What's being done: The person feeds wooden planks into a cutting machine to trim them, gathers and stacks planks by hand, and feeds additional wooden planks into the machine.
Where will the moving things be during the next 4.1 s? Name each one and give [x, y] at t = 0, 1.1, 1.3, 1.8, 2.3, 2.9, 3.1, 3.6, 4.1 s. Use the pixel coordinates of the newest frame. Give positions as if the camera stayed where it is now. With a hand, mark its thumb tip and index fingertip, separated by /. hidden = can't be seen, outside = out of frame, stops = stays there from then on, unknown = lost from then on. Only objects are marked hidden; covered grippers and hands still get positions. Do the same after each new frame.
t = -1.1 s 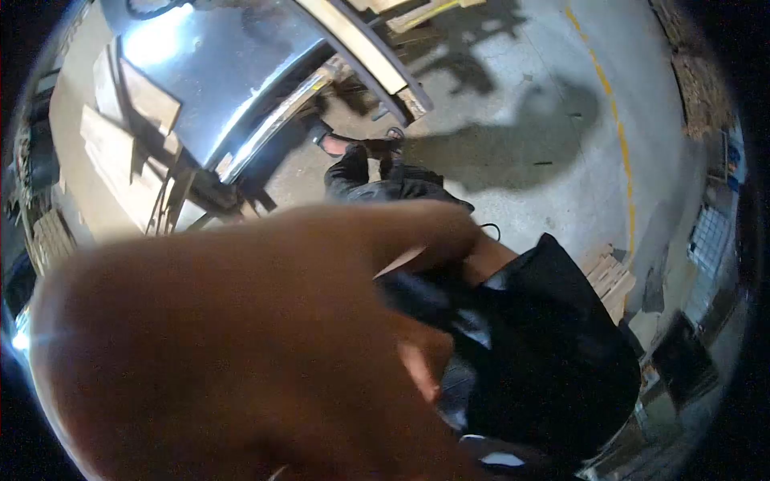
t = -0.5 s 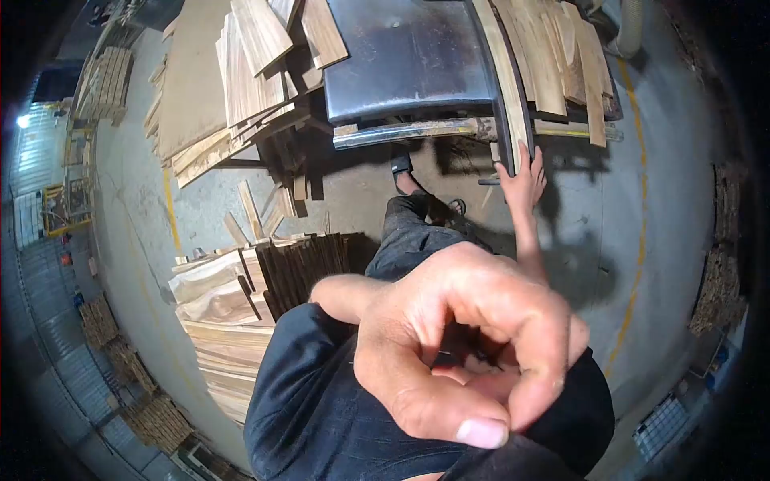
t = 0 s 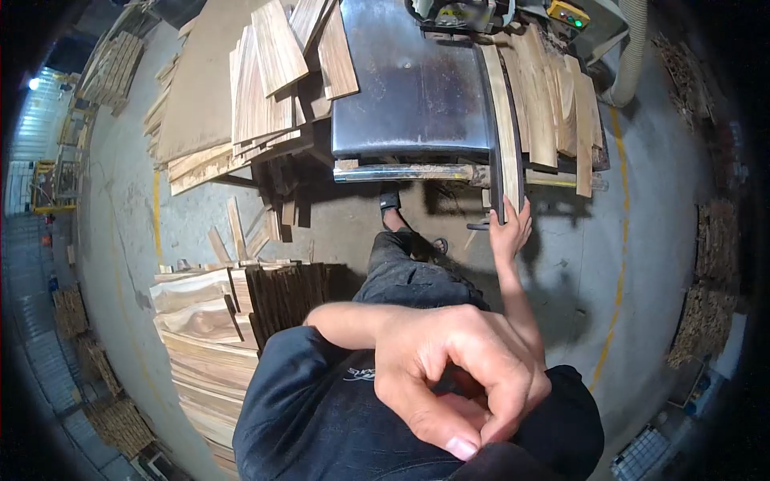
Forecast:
wide light wooden plank: [278, 46] [278, 46] [278, 46] [278, 46] [278, 41] [392, 142] [420, 146] [469, 121] [469, 121]
left hand: [453, 462]/[467, 448] [383, 120]/[378, 117] [382, 119]/[378, 116] [382, 120]/[378, 117] [300, 81]/[296, 58] [415, 232]/[380, 204] [433, 240]/[402, 209] [470, 204]/[446, 169] [442, 129]/[430, 111]

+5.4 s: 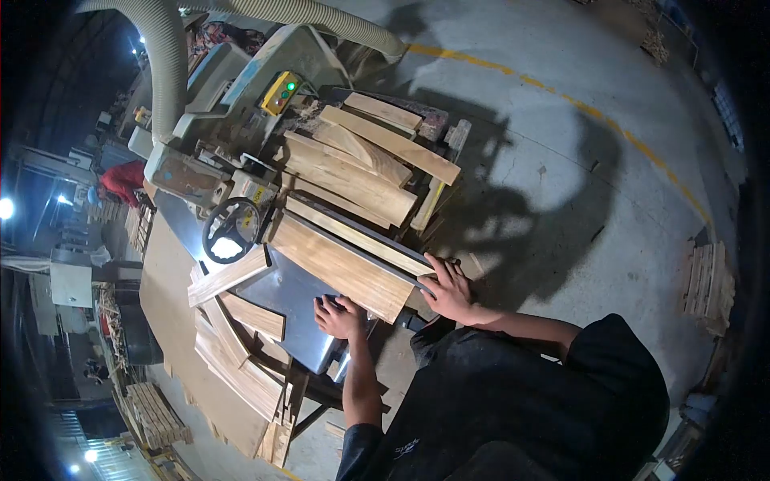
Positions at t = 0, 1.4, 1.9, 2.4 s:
left hand: [336, 299]/[323, 297] [338, 297]/[325, 295] [432, 251]/[397, 247] [419, 247]/[395, 267]
right hand: [426, 292]/[423, 279] [426, 298]/[425, 292] [490, 264]/[489, 265] [538, 185]/[539, 186]

